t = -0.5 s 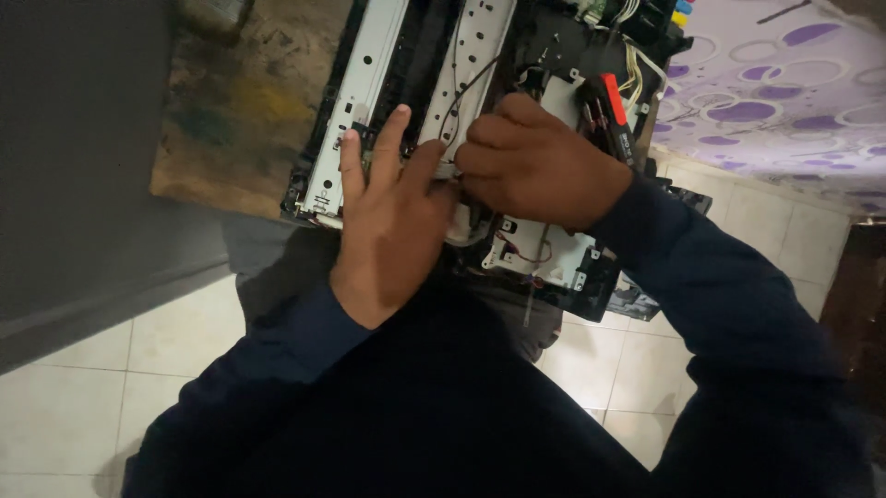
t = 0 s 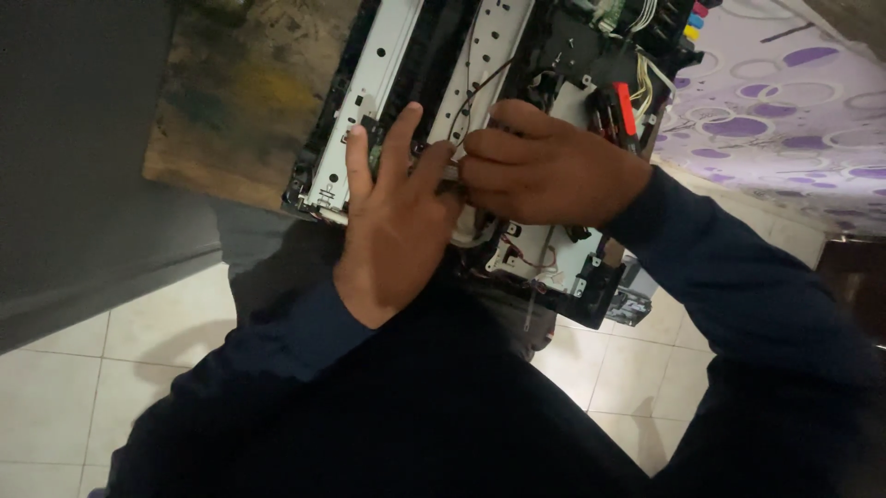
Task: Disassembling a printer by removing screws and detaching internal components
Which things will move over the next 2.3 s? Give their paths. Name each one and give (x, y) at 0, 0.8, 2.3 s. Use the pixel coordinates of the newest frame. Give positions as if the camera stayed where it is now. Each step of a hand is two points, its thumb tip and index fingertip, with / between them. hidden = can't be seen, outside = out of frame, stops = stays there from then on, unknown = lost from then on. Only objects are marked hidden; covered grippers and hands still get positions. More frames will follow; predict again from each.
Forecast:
small green circuit board: (408, 155) (409, 158) (396, 175)
left hand: (456, 197)/(449, 211) (458, 196)/(457, 211) (377, 190)/(384, 160)
right hand: (460, 186)/(479, 182) (474, 201)/(479, 189) (420, 214)/(415, 168)

